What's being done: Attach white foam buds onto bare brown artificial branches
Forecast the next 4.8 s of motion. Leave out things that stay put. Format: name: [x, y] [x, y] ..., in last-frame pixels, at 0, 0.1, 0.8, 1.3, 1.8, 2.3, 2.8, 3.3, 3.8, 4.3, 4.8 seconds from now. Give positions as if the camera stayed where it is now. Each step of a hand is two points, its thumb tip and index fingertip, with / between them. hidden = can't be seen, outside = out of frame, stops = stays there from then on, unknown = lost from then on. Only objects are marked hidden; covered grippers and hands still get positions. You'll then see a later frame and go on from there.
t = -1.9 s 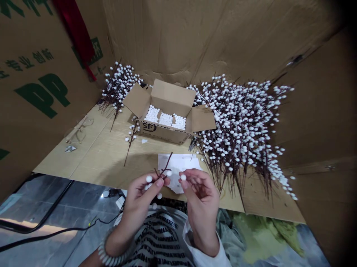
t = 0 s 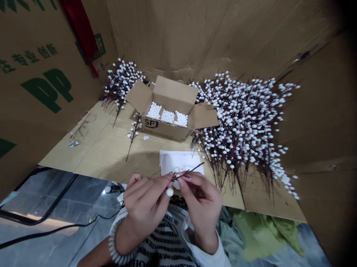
brown branch with white buds: [172, 181] [172, 181] [174, 184] [176, 186] [174, 184] [173, 187] [169, 184] [174, 183] [179, 186] [182, 187] [167, 181]
white foam bud: [178, 177] [179, 177] [182, 179] [184, 181] [186, 184] [187, 186] [186, 185] [185, 183] [185, 182] [191, 182] [197, 183]
left hand: [166, 184]/[176, 179] [167, 185]/[177, 180] [170, 187]/[180, 182] [171, 186]/[180, 183] [172, 184]/[178, 184] [174, 185]/[179, 186] [175, 184]/[180, 184] [177, 183]/[182, 183] [172, 186]/[181, 181] [175, 186]/[186, 184] [174, 181]/[171, 180]
right hand: [179, 181]/[178, 180] [179, 180]/[179, 179] [181, 181]/[183, 181] [182, 183]/[187, 184] [184, 186]/[191, 183] [186, 187]/[193, 186] [186, 188]/[192, 186] [185, 186]/[191, 185] [186, 186]/[190, 188] [191, 187]/[196, 186] [198, 184]/[199, 181]

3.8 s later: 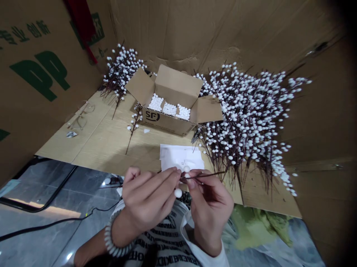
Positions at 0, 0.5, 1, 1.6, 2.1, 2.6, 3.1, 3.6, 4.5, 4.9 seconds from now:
brown branch with white buds: [180, 180] [184, 181] [168, 175] [171, 175] [175, 181] [178, 183] [176, 179] [178, 181] [182, 184] [181, 184]
white foam bud: [187, 176] [193, 177] [200, 178] [193, 180] [197, 187] [200, 183] [194, 184] [191, 183] stops
left hand: [173, 179]/[183, 175] [177, 179]/[188, 178] [175, 174]/[172, 173] [179, 177]/[175, 182] [183, 180]/[180, 186] [187, 185]/[183, 187] [180, 180]/[181, 183] [179, 180]/[181, 181] [180, 183]/[185, 183] [178, 184]/[186, 183]
right hand: [187, 180]/[192, 182] [192, 182]/[198, 181] [200, 179]/[201, 176] [191, 183]/[194, 180] [199, 188]/[198, 186] [201, 183]/[200, 183] [190, 187]/[198, 182] [194, 184]/[195, 183] [193, 186]/[196, 188] [192, 185]/[195, 186]

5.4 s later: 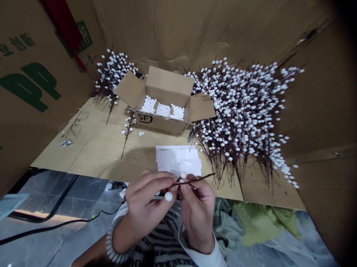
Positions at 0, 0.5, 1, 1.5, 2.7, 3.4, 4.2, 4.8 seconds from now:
brown branch with white buds: [173, 185] [161, 169] [152, 173] [138, 168] [156, 179] [159, 179] stops
white foam bud: [182, 183] [165, 170] [156, 175] [147, 165] hidden hidden hidden hidden
left hand: [174, 184]/[179, 183] [163, 169]/[166, 166] [151, 167]/[156, 160] [139, 167]/[145, 173] [158, 177]/[165, 175] [161, 178]/[169, 176] stops
right hand: [183, 186]/[188, 187] [220, 150]/[220, 146] [167, 113]/[165, 109] [163, 114]/[163, 110] [171, 179]/[173, 176] [172, 178]/[174, 175] [171, 181]/[171, 179] [169, 179]/[168, 179]

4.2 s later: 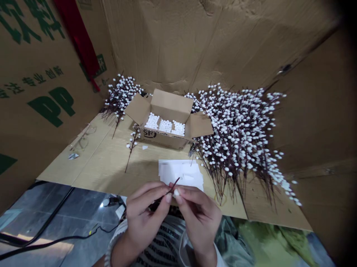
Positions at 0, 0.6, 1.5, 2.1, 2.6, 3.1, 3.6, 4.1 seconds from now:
brown branch with white buds: [166, 194] [166, 195] [149, 184] [156, 185] [177, 201] [182, 210] [181, 212] hidden
white foam bud: [176, 192] [175, 191] [157, 182] [166, 185] hidden hidden hidden hidden
white foam bud: hidden hidden hidden hidden [190, 197] [193, 207] [191, 206] [189, 201]
left hand: [168, 194]/[174, 192] [167, 193]/[176, 192] [150, 181]/[155, 184] [157, 183]/[164, 186] [177, 199]/[186, 202] [183, 206]/[191, 209] [182, 206]/[189, 209] [183, 204]/[187, 210]
right hand: [176, 195]/[177, 194] [175, 193]/[175, 193] [164, 131]/[164, 127] [175, 106]/[174, 105] [194, 199]/[187, 196] [200, 209]/[192, 213] [196, 208]/[192, 218] [196, 204]/[193, 217]

